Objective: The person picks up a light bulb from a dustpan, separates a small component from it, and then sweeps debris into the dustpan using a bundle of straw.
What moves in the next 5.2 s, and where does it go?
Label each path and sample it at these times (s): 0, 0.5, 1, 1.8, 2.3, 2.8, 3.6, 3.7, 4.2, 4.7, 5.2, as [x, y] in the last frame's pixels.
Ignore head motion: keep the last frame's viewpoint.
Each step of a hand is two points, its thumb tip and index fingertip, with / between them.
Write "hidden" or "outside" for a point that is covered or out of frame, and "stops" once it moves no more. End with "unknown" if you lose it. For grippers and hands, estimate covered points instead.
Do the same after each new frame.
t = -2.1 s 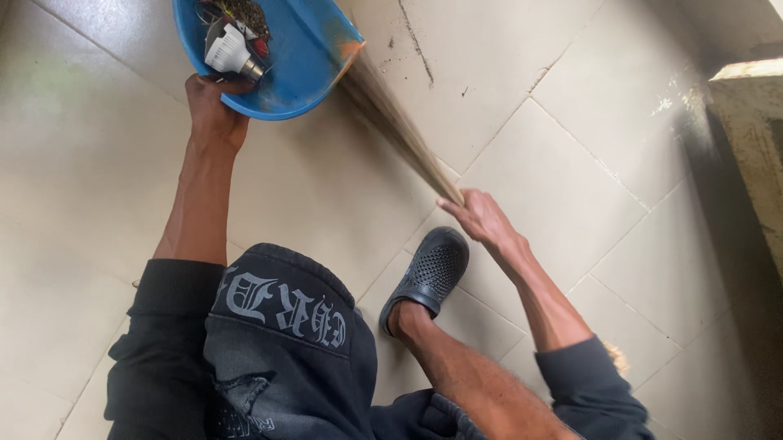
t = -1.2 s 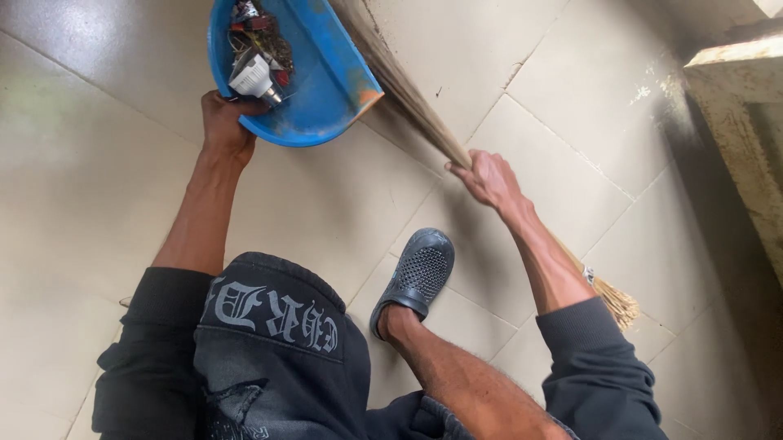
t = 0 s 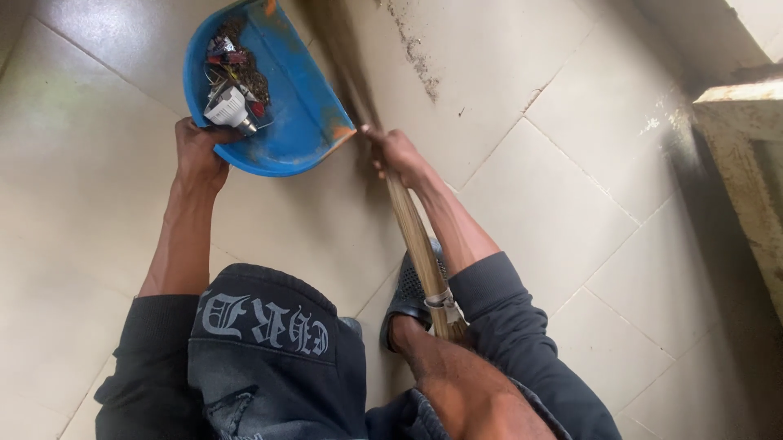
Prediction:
blue plastic dustpan: [267, 90] [282, 97] [312, 104] [318, 67] [304, 69] [318, 76] [320, 87] [318, 85] [314, 78] [316, 82] [314, 85]
straw broom: [389, 169] [450, 201] [500, 173] [436, 156] [439, 121] [495, 88] [591, 46] [583, 48] [564, 119] [529, 147] [559, 91]
left hand: [238, 136]/[236, 112] [250, 137]/[250, 114] [277, 136]/[277, 119] [290, 109]/[287, 87] [276, 114]/[272, 96] [289, 118]/[284, 97] [288, 123]/[285, 106] stops
right hand: [364, 126]/[379, 154] [440, 196]/[448, 224] [481, 168]/[504, 184] [423, 156]/[431, 181] [424, 37]/[422, 67] [467, 65]/[481, 94] [567, 51]/[593, 47] [560, 47]/[583, 40] [545, 117]/[564, 117] [516, 145]/[528, 146] [523, 72]/[541, 58]

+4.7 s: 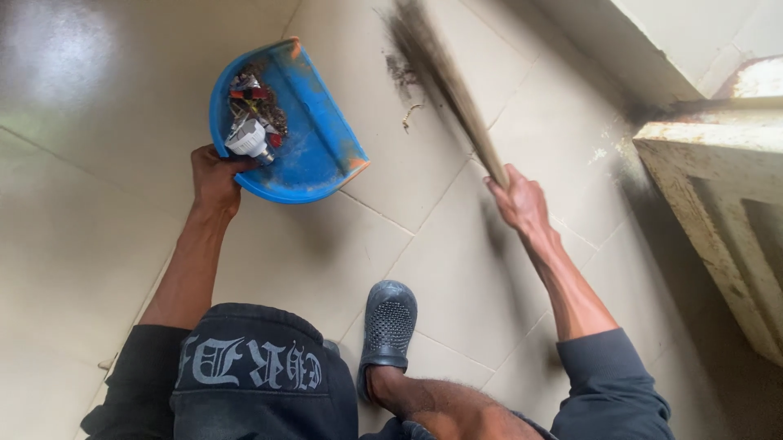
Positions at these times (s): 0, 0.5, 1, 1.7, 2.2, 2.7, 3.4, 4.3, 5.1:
blue plastic dustpan: [286, 125] [284, 128] [285, 134] [289, 140] [297, 144] [311, 138] [330, 131] [326, 128] [307, 125]
straw broom: [499, 178] [524, 125] [422, 205] [419, 213] [467, 206] [465, 227] [445, 234] [426, 257] [401, 248]
left hand: [256, 164]/[252, 146] [254, 166]/[250, 150] [254, 169]/[254, 152] [256, 168]/[257, 151] [263, 168]/[264, 149] [276, 168]/[275, 148] [290, 153]/[289, 140] [287, 152]/[288, 140] [273, 152]/[272, 139]
right hand: [487, 177]/[498, 177] [489, 107]/[505, 93] [407, 201]/[416, 214] [411, 200]/[411, 227] [452, 207]/[473, 223] [451, 224]/[456, 231] [436, 234]/[448, 242] [415, 256]/[424, 273] [389, 248]/[401, 262]

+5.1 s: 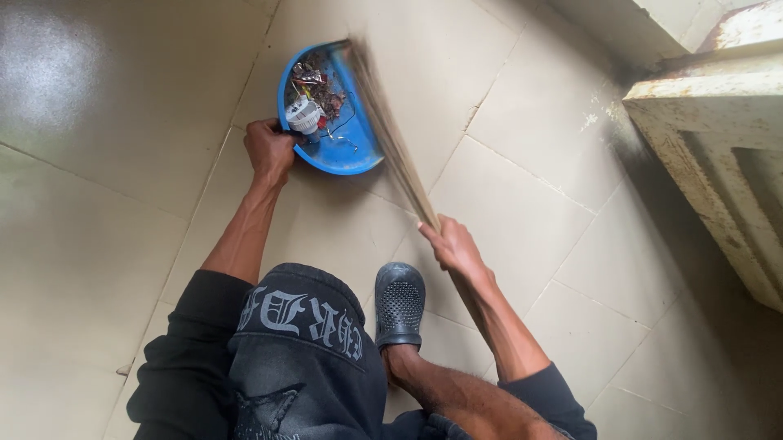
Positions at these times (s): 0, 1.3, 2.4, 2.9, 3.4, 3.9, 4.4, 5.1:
blue plastic dustpan: [330, 110] [246, 83] [282, 82] [274, 82] [258, 103] [272, 113] [269, 117] [248, 114]
straw broom: [431, 222] [474, 195] [424, 171] [402, 182] [393, 199] [421, 227] [434, 208] [419, 140]
left hand: [300, 139]/[297, 126] [232, 136]/[222, 116] [255, 118]/[251, 111] [249, 119]/[250, 110] [242, 143]/[235, 131] [249, 152]/[241, 139] [246, 158]/[239, 148] [225, 158]/[225, 146]
right hand: [420, 223]/[431, 237] [460, 197]/[470, 213] [408, 172]/[431, 181] [389, 188]/[406, 200] [379, 202]/[396, 213] [407, 223]/[420, 238] [422, 207]/[433, 222] [402, 137]/[417, 152]

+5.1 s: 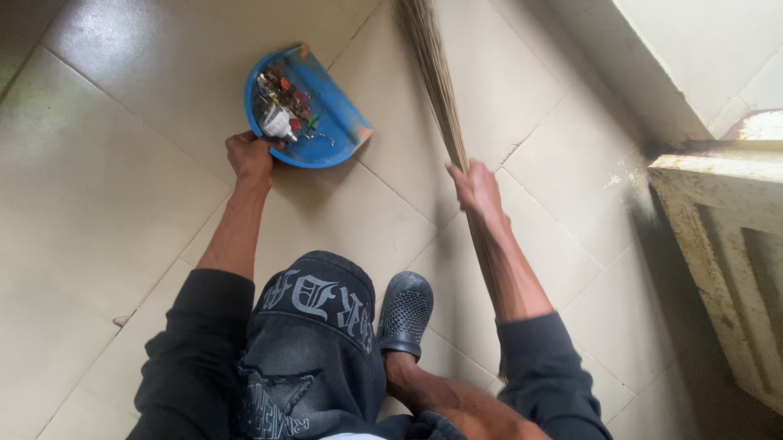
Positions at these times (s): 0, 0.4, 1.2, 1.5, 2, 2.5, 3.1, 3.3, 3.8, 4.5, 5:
blue plastic dustpan: [305, 109] [296, 90] [390, 126] [445, 159] [549, 254] [561, 244] [532, 190] [550, 176] [571, 108] [568, 112] [532, 117]
straw broom: [462, 169] [412, 190] [508, 206] [584, 235] [700, 306] [663, 336] [662, 269] [680, 256] [716, 223] [610, 244] [614, 149]
left hand: [273, 146]/[276, 134] [268, 122]/[272, 118] [353, 161]/[352, 143] [404, 200]/[403, 179] [504, 303]/[499, 281] [512, 291]/[512, 270] [483, 238]/[483, 215] [495, 220]/[495, 196] [513, 153]/[518, 128] [519, 159]/[517, 131] [502, 164]/[496, 136]
right hand: [447, 162]/[458, 179] [397, 186]/[415, 198] [490, 218]/[485, 228] [576, 219]/[564, 234] [716, 254]/[693, 279] [682, 313]/[635, 315] [638, 294]/[607, 282] [611, 310]/[593, 297] [643, 288]/[625, 267] [583, 264]/[560, 259] [592, 201]/[576, 188]

